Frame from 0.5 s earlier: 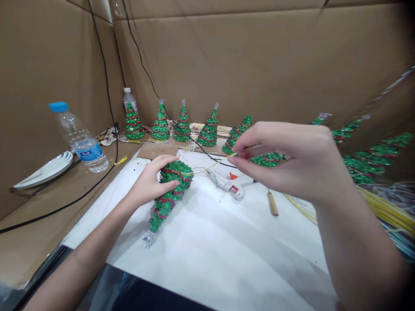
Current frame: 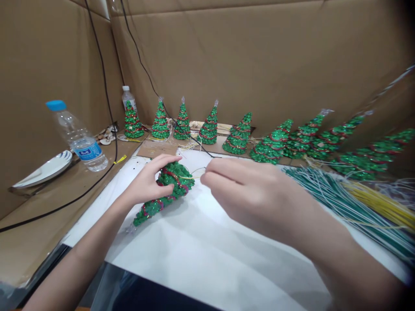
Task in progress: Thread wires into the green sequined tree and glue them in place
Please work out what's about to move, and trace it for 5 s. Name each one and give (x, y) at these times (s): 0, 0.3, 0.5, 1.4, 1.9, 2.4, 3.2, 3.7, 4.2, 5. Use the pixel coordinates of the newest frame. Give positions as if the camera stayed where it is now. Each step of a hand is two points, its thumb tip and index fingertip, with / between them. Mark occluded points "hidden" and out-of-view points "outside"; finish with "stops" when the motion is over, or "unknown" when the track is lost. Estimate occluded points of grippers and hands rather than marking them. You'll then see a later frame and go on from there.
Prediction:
thin yellow wire: (191, 178) (170, 179) (169, 188) (191, 193) (185, 192) (185, 193) (186, 194) (186, 194) (187, 192) hidden
left hand: (171, 185)/(184, 159) (168, 188)/(186, 166) (172, 189)/(185, 168) (165, 189)/(183, 174) (169, 184)/(181, 175) (170, 187)/(182, 176) stops
right hand: (217, 177)/(214, 192) (183, 201)/(180, 207) (185, 187)/(174, 183) (201, 191)/(197, 194) (183, 187)/(185, 193) (178, 184)/(194, 192) (183, 186)/(195, 193) (183, 186)/(196, 194) (185, 178)/(190, 190) unknown

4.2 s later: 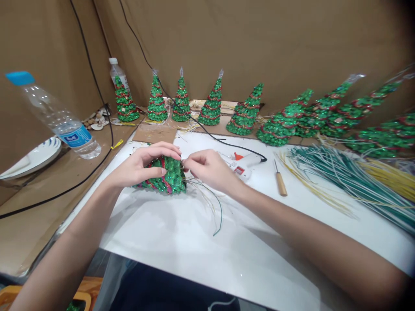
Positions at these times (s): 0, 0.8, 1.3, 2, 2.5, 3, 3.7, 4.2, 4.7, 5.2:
green sequined tree: (166, 175) (161, 177) (159, 174) (160, 177) stops
white hot glue gun: (236, 166) (227, 159) (225, 157) (274, 130) (224, 160) (224, 163) (223, 168) stops
left hand: (169, 173)/(182, 162) (164, 173)/(180, 163) (167, 174)/(176, 152) (169, 172)/(173, 149) stops

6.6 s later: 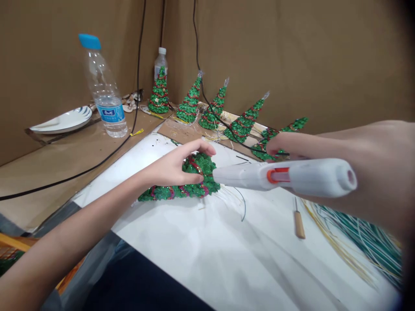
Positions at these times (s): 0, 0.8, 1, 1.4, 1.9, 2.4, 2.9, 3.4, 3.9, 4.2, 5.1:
white hot glue gun: (279, 176) (265, 165) (266, 166) (268, 170) (274, 191) (272, 206) (319, 220) (276, 199) (260, 198) (257, 196) (256, 193)
left hand: (200, 179)/(213, 158) (201, 179)/(214, 159) (201, 179)/(214, 158) (201, 179)/(213, 159) (200, 175)/(212, 159) (200, 175)/(214, 160) (202, 175)/(214, 163) (202, 174)/(214, 164) (202, 173)/(213, 162) (206, 174)/(213, 162) (207, 172)/(213, 162)
right hand: (273, 162)/(293, 162) (264, 155)/(294, 163) (270, 157)/(296, 166) (268, 155)/(287, 163) (294, 172)/(283, 177) (286, 185)/(278, 189) (310, 206)/(311, 204) (302, 209)/(293, 193) (285, 212)/(280, 192) (284, 211)/(273, 190) (215, 235)/(207, 221)

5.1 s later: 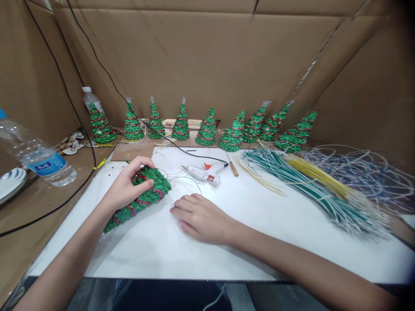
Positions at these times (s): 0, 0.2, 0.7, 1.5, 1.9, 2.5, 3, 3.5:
thin yellow wire: hidden hidden hidden hidden hidden (274, 179) (284, 148) (276, 149)
left hand: (152, 178)/(154, 168) (153, 178)/(153, 168) (146, 170)/(154, 165) (147, 174)/(148, 161) (137, 159)/(138, 159) (130, 162)/(133, 163) (135, 185)/(140, 170) (142, 198)/(142, 171)
right hand: (179, 222)/(173, 215) (176, 216)/(175, 214) (195, 212)/(190, 214) (265, 168)/(262, 168) (274, 172)/(272, 172) (278, 183)/(274, 182) (287, 158)/(290, 154) (279, 161)/(282, 156)

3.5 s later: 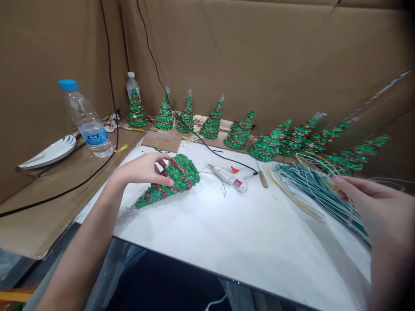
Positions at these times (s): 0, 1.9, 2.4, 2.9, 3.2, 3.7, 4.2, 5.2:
green sequined tree: (172, 180) (183, 181) (180, 182) (180, 182) (181, 184) (181, 183) (183, 192) (182, 183)
thin yellow wire: (327, 168) (311, 172) (311, 173) (311, 174) (311, 175) (311, 176) (306, 174) hidden
left hand: (175, 184)/(174, 160) (178, 197)/(186, 159) (178, 160)/(179, 155) (183, 180)/(181, 163) (184, 194)/(184, 165) (187, 175)/(181, 157) (183, 200)/(187, 176) (181, 179)/(181, 168)
right hand: (331, 182)/(333, 177) (314, 185)/(320, 180) unknown

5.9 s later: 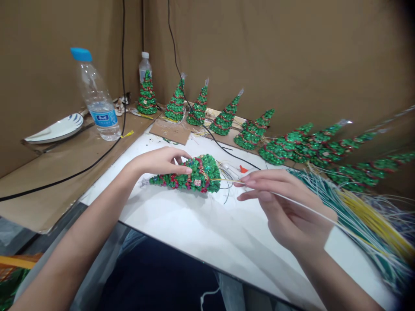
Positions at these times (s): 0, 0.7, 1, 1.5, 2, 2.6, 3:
thin yellow wire: (276, 194) (264, 213) (247, 220) (237, 220) (210, 197) (200, 198) (200, 190)
right hand: (254, 193)/(247, 185) (257, 210)/(246, 215) (252, 225)/(240, 228) (247, 228)/(232, 228) (219, 190)/(208, 188) (217, 178)/(211, 176) (223, 172)/(218, 176)

